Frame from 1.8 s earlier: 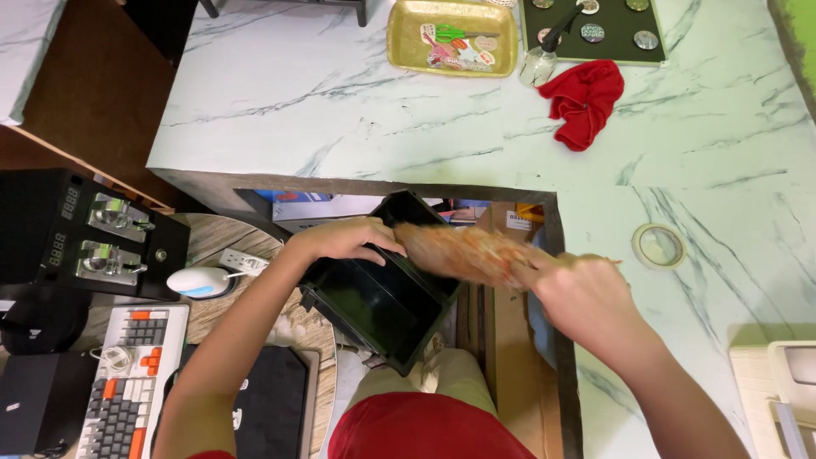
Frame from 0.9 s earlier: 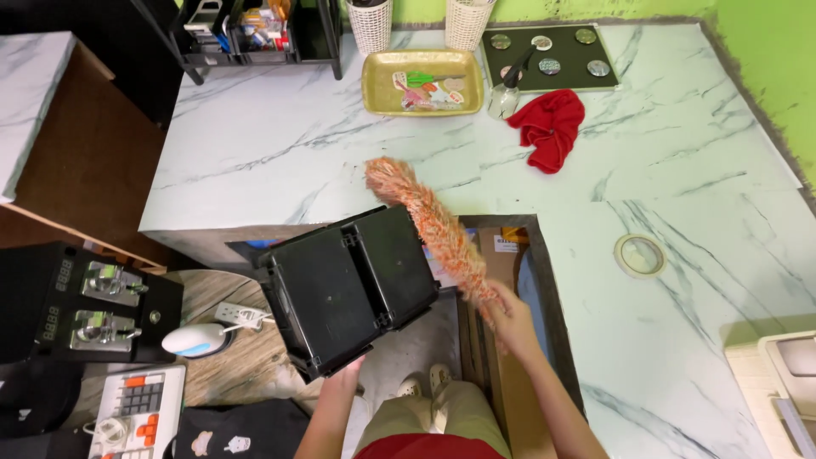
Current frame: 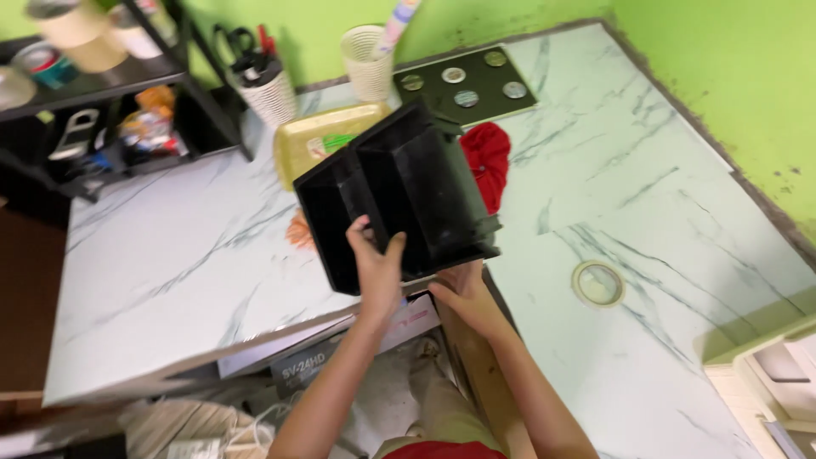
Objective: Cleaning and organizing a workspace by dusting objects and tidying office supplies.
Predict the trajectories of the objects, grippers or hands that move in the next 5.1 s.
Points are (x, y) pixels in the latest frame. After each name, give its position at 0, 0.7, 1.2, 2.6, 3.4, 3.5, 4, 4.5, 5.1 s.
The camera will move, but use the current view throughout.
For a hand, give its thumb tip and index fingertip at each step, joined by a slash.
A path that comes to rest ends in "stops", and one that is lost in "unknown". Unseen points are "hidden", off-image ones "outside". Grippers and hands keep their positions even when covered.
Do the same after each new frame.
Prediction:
black two-compartment bin: (395, 198) (631, 214) (730, 262) hidden hidden hidden hidden (777, 265) (777, 265)
orange fluffy duster: (300, 231) (300, 231) hidden (373, 238) (354, 241) stops
white basket with scissors and cables: (265, 87) (265, 87) (265, 87) (265, 87) (258, 68) (261, 67) (284, 53) (453, 115) (608, 178)
left hand: (399, 233)/(372, 216) (638, 204)/(644, 175) (722, 257)/(744, 238) (383, 203)/(387, 200) (269, 92)/(252, 85) (272, 92)/(258, 88) (287, 97)/(277, 87) (424, 158)/(416, 144) (566, 205)/(564, 191)
right hand: (433, 287)/(465, 235) (618, 252)/(592, 253) (708, 285)/(693, 273) (412, 243)/(395, 226) (283, 105)/(295, 60) (280, 103)/(297, 56) (304, 98)/(320, 42) (433, 158)/(479, 99) (574, 211)/(646, 179)

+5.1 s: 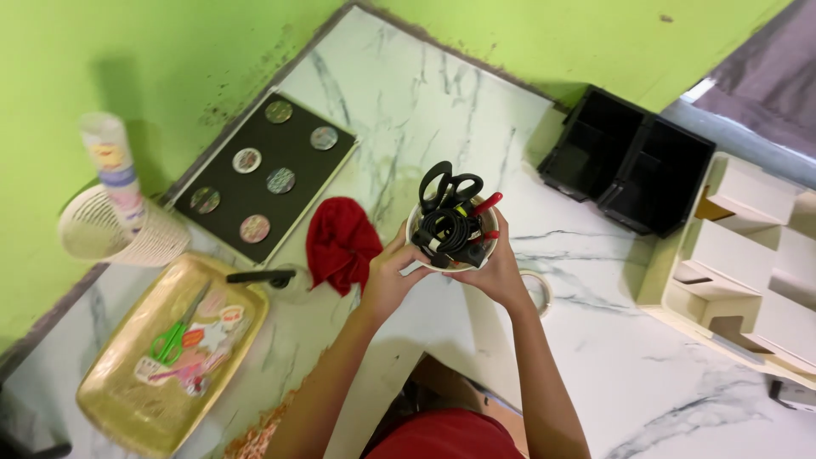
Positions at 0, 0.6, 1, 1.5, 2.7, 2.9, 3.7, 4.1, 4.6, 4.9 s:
orange fluffy duster: (258, 436) (258, 436) (258, 436) (258, 436) (258, 436) (258, 436) (259, 280) (460, 135) (408, 107) (395, 96)
white basket with scissors and cables: (453, 233) (471, 222) (458, 204) (517, 113) (553, 84) stops
red cloth: (340, 244) (340, 244) (340, 244) (340, 244) (349, 250) (369, 240) (489, 272) (475, 269) stops
black board with button pins: (264, 176) (264, 176) (264, 176) (264, 176) (264, 176) (264, 176) (264, 176) (264, 176) (264, 159) (257, 153)
left hand: (432, 270)/(421, 259) (473, 254)/(444, 205) (483, 221)/(433, 177) (537, 125)/(503, 78) (353, 259)/(342, 240) (356, 251)/(340, 230) (437, 269)/(436, 251) (346, 209)/(351, 199) (293, 204)/(308, 193) (286, 189)/(297, 188)
right hand: (444, 274)/(487, 201) (463, 250)/(500, 209) (468, 233)/(490, 192) (524, 140)/(560, 96) (378, 299)/(369, 274) (362, 341)/(356, 330) (415, 318)/(406, 298) (468, 205)/(472, 187) (430, 176)/(432, 152) (437, 157)/(435, 137)

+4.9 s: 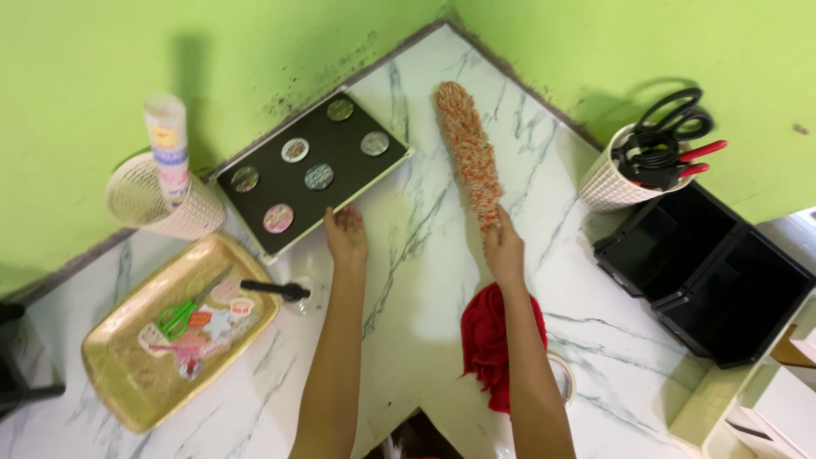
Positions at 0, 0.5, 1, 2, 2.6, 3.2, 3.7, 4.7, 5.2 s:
orange fluffy duster: (469, 153) (497, 143) (485, 81) (404, 216) (404, 216) (404, 216) (381, 211) (354, 185) (377, 225)
black board with button pins: (310, 170) (330, 165) (361, 133) (462, 86) (525, 64) (560, 51) (545, 57) stops
clear spray bottle: (293, 295) (293, 295) (293, 295) (293, 295) (293, 295) (293, 295) (293, 295) (316, 281) (328, 220)
left hand: (327, 209)/(338, 211) (342, 191)/(343, 182) (366, 180)/(364, 167) (429, 156)/(432, 146) (486, 115)/(485, 122) (517, 108)/(513, 108) (451, 140)/(450, 134) (316, 291)/(303, 276) (320, 226)/(301, 208)
right hand: (494, 229)/(498, 206) (497, 216)/(505, 202) (498, 144)/(493, 136) (564, 154)/(545, 143) (581, 125)/(594, 114) (588, 126)/(609, 121) (473, 198)/(466, 186) (413, 233)/(406, 216) (430, 276)/(423, 257)

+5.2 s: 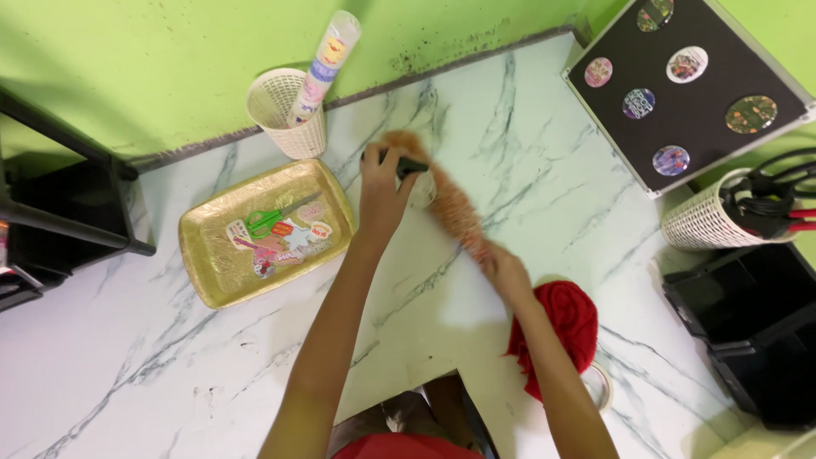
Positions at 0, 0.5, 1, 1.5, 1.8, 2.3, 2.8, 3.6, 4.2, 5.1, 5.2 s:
orange fluffy duster: (445, 201) (374, 191) (406, 134) (381, 163) (365, 177) (353, 146) (329, 149) (253, 170) (241, 180) (336, 165) (347, 174)
clear spray bottle: (414, 179) (447, 151) (441, 161) stops
white basket with patterned roll: (288, 112) (288, 112) (291, 107) (371, 80) (380, 74) (393, 101) stops
gold tray with stickers: (267, 232) (267, 232) (267, 232) (267, 232) (267, 232) (267, 232) (269, 225) (261, 297) (250, 286) (215, 242) (212, 233)
left hand: (415, 178)/(408, 155) (462, 164)/(462, 130) (287, 119)/(274, 118) (352, 92)/(359, 81) (364, 84)/(377, 81) (328, 158)/(344, 158) (274, 274)/(284, 270) (210, 358)/(215, 342) (187, 350)/(191, 331) (168, 313)/(173, 297) (170, 302)/(174, 288)
right hand: (487, 260)/(485, 241) (438, 259)/(436, 237) (412, 198)/(418, 181) (409, 212)/(409, 192) (410, 225)/(405, 204) (407, 212)/(402, 189) (387, 201)/(380, 180) (332, 169)/(315, 159) (323, 170)/(302, 165) (390, 206)/(371, 187) (394, 221)/(380, 201)

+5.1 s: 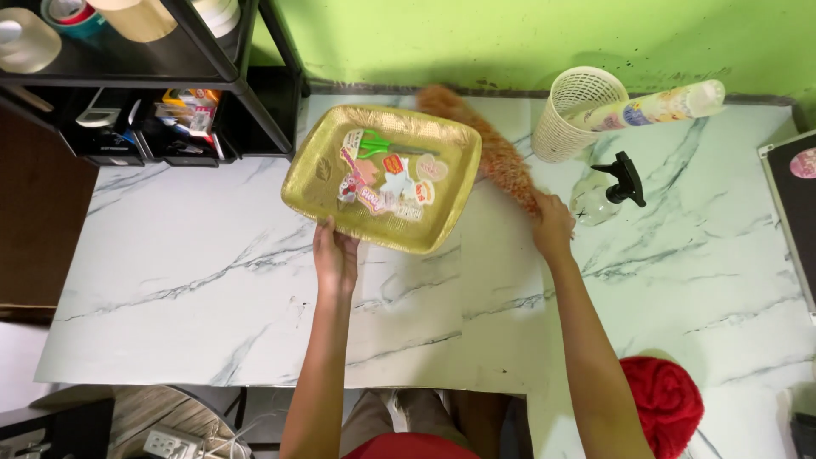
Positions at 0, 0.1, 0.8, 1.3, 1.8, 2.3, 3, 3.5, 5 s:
orange fluffy duster: (495, 156) (499, 168) (501, 243) (418, 235) (358, 197) (413, 241) (436, 333) (387, 399) (522, 336)
gold tray with stickers: (383, 177) (383, 170) (413, 151) (417, 147) (430, 178) stops
left hand: (328, 218)/(336, 207) (333, 211)/(338, 201) (372, 182)/(379, 173) (391, 174)/(387, 165) (406, 207)/(427, 203) (278, 375)/(303, 362) (319, 454)/(341, 454) (347, 446)/(366, 443) (351, 445)/(377, 421)
right hand: (540, 213)/(531, 188) (535, 228)/(531, 204) (534, 303)/(534, 284) (482, 305)/(469, 279) (440, 255)/(433, 243) (494, 311)/(490, 298) (521, 432)/(517, 416) outside (539, 426)/(543, 406)

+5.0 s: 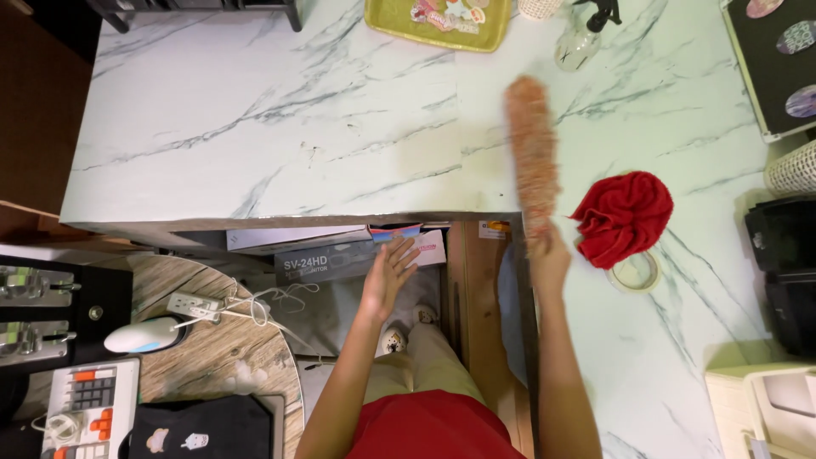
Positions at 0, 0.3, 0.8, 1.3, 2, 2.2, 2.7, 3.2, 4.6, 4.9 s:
orange fluffy duster: (533, 156) (361, 249) (354, 287) (295, 199) (285, 169) stops
gold tray with stickers: (437, 20) (437, 20) (437, 20) (437, 20) (437, 20) (437, 20) (437, 20) (495, 9) (478, 84) (478, 84)
left hand: (381, 246)/(402, 238) (326, 265)/(348, 247) (286, 298)/(301, 282) (301, 300)/(319, 286) (283, 308)/(294, 292) (292, 306)/(300, 291) (375, 229)/(384, 215) (450, 107)/(455, 105) (434, 110)/(437, 91) (436, 119)/(428, 110)
right hand: (544, 234)/(548, 219) (451, 273)/(441, 258) (436, 300)/(425, 294) (380, 253)/(374, 234) (315, 262)/(293, 238) (313, 293)/(283, 271) (390, 230)/(377, 197) (486, 76)/(487, 45) (473, 117)/(460, 88) (466, 116)/(461, 91)

